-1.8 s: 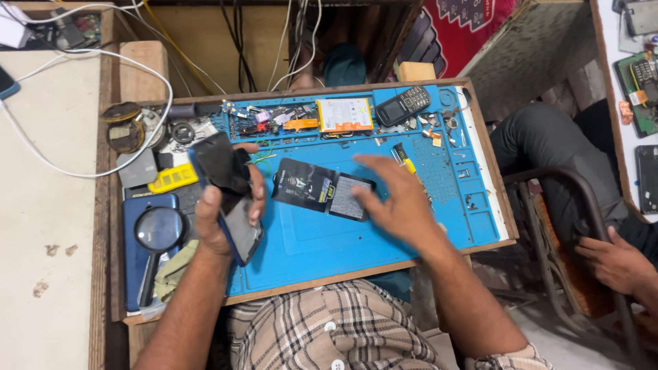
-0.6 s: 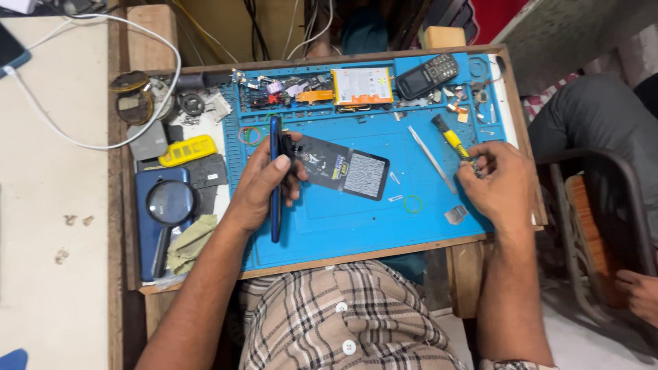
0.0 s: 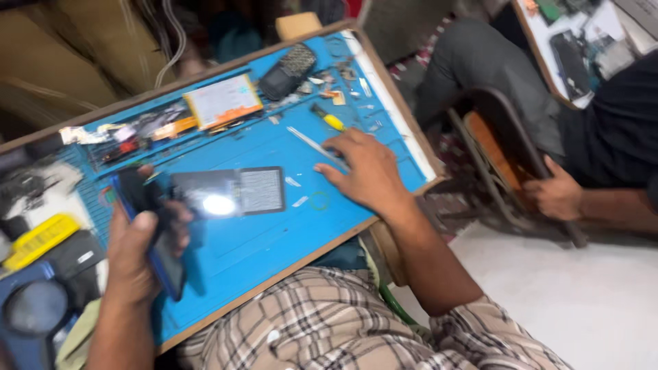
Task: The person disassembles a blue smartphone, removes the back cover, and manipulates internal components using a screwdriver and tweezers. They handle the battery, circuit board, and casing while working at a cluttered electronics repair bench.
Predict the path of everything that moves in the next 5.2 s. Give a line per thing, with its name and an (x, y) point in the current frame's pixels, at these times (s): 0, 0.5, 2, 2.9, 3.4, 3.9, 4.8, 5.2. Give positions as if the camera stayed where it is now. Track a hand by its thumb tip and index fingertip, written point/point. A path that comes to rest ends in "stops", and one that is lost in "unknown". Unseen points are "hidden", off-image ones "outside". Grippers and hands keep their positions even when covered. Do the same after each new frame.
blue smartphone body: (151, 232) (153, 246) (160, 245) (162, 245) (177, 253) (170, 248) (177, 244) (176, 244)
blue phone back cover: (155, 231) (156, 245) (162, 243) (165, 244) (180, 251) (173, 247) (180, 242) (179, 242)
metal tweezers: (317, 149) (310, 151) (319, 159) (328, 180) (318, 182) (306, 190) (301, 187) (304, 178)
left hand: (146, 217)/(148, 173) (161, 229)/(147, 180) (147, 229)/(161, 192) (143, 227)/(164, 194) (179, 241)/(173, 193) (173, 235)/(178, 196) (181, 234)/(175, 189) (175, 232)/(169, 186)
right hand: (322, 171)/(327, 148) (321, 167)/(322, 154) (321, 179)/(318, 152) (319, 189)/(313, 175) (309, 199)/(305, 180) (305, 196)/(300, 186) (298, 197)/(297, 178) (305, 187)/(305, 172)

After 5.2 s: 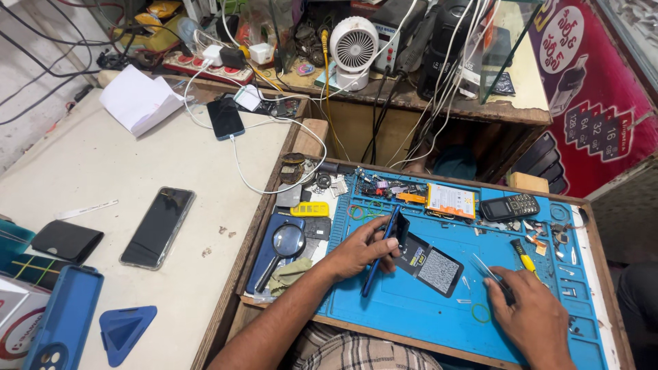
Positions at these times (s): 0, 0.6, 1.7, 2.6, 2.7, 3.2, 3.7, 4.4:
blue smartphone body: (380, 252) (413, 245) (431, 258) (430, 260) (431, 258) (411, 264) (400, 247) (397, 248)
blue phone back cover: (382, 252) (416, 245) (432, 258) (431, 260) (432, 258) (415, 264) (414, 247) (482, 247)
metal tweezers: (491, 275) (504, 282) stops
left hand: (393, 243)/(397, 217) (437, 251)/(415, 206) (417, 245)/(415, 219) (417, 245)/(414, 225) (418, 245)/(414, 224) (404, 243)/(422, 221) (383, 222)/(415, 220) (376, 218)/(418, 223)
right hand: (487, 284)/(493, 273) (414, 303)/(429, 268) (446, 275)/(442, 249) (448, 272)/(438, 257) (450, 271)/(437, 254) (430, 279)/(413, 261) (411, 308)/(424, 258) (470, 289)/(501, 247)

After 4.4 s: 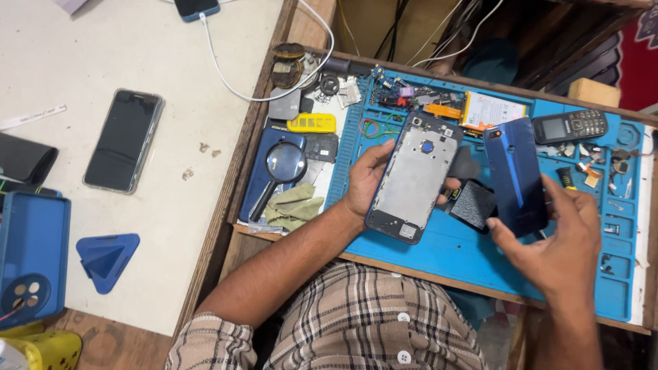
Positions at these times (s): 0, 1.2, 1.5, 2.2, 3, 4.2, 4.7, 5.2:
blue smartphone body: (413, 178) (442, 232) (481, 235) (488, 221) (421, 220) (424, 198) (427, 201) (426, 206)
left hand: (390, 139)/(444, 147) (439, 188)/(442, 196) (497, 254)/(515, 187) (480, 250)/(527, 178) (431, 198)/(447, 199) (420, 175)/(449, 175) (424, 180)/(451, 177) (423, 184)/(445, 182)
right hand: (491, 225)/(541, 179) (503, 229)/(508, 214) (547, 241)/(562, 223) (513, 233)/(527, 208) (479, 203)/(481, 187) (623, 190)/(626, 166) (626, 191)/(631, 163) (625, 194)/(639, 175)

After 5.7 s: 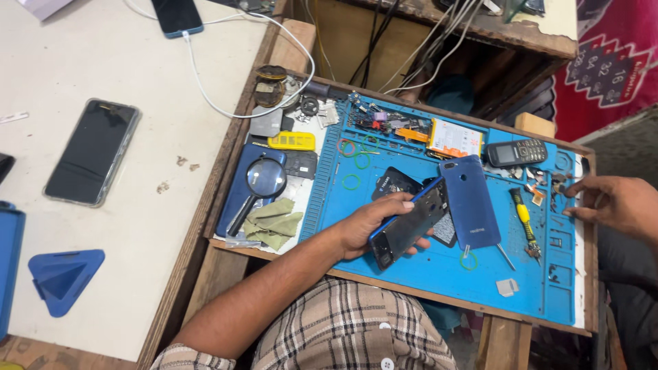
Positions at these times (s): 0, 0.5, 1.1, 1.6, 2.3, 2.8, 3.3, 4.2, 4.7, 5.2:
blue smartphone body: (411, 222) (410, 224) (409, 224) (409, 224) (405, 218) (406, 218) (407, 216) (374, 207) (396, 211) (408, 216)
left hand: (409, 203)/(424, 207) (410, 205)/(423, 207) (409, 206)/(422, 209) (409, 206)/(422, 208) (404, 200)/(423, 197) (407, 200)/(426, 197) (406, 198)/(428, 198) (373, 187)/(390, 186) (395, 194)/(416, 192) (408, 196)/(429, 196)
right hand: (571, 217)/(574, 199) (570, 217)/(575, 206) (565, 218)/(572, 205) (565, 219)/(573, 204) (571, 211)/(573, 187) (574, 210)/(577, 189) (572, 211)/(579, 196) (566, 209)/(581, 199) (569, 205)/(570, 181) (571, 201)/(578, 178)

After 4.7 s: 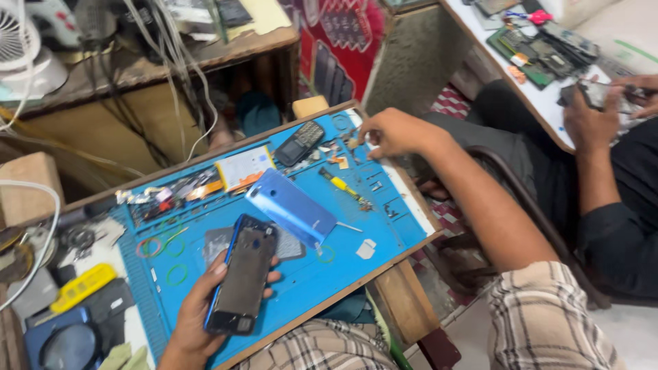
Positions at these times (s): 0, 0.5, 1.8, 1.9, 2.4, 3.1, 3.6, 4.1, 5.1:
blue smartphone body: (242, 274) (249, 275) (249, 283) (250, 283) (250, 287) (241, 281) (243, 280) (241, 284) (244, 294)
left hand: (224, 266)/(252, 241) (230, 263)/(261, 239) (229, 271)/(260, 254) (230, 271)/(260, 254) (229, 273)/(260, 255) (222, 271)/(250, 244) (224, 270)/(252, 245) (221, 272)/(251, 247) (223, 274)/(260, 261)
right hand: (372, 159)/(361, 142) (370, 156)/(363, 137) (381, 159)/(363, 158) (380, 159)/(362, 157) (380, 164)/(358, 157) (369, 161)/(358, 159) (365, 163)/(356, 157) (369, 164)/(358, 161) (379, 171)/(365, 166)

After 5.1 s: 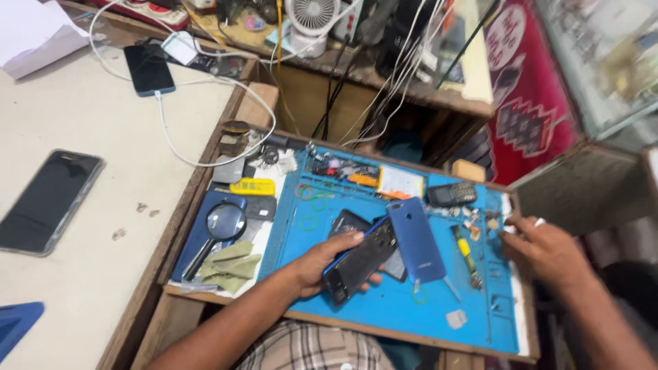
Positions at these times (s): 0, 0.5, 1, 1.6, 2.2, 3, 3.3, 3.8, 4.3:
blue smartphone body: (361, 259) (373, 255) (380, 258) stops
left hand: (361, 233)/(384, 245) (366, 227)/(395, 243) (373, 231)/(403, 246) (369, 230)/(396, 246) (372, 232)/(398, 250) (375, 240)/(394, 241) (373, 239)/(393, 240) stops
right hand: (517, 246)/(508, 234) (523, 228)/(536, 225) (398, 240)/(402, 237) (375, 259)/(382, 260) (388, 257)/(390, 250) (389, 256)/(392, 252) (385, 257)/(389, 254) stops

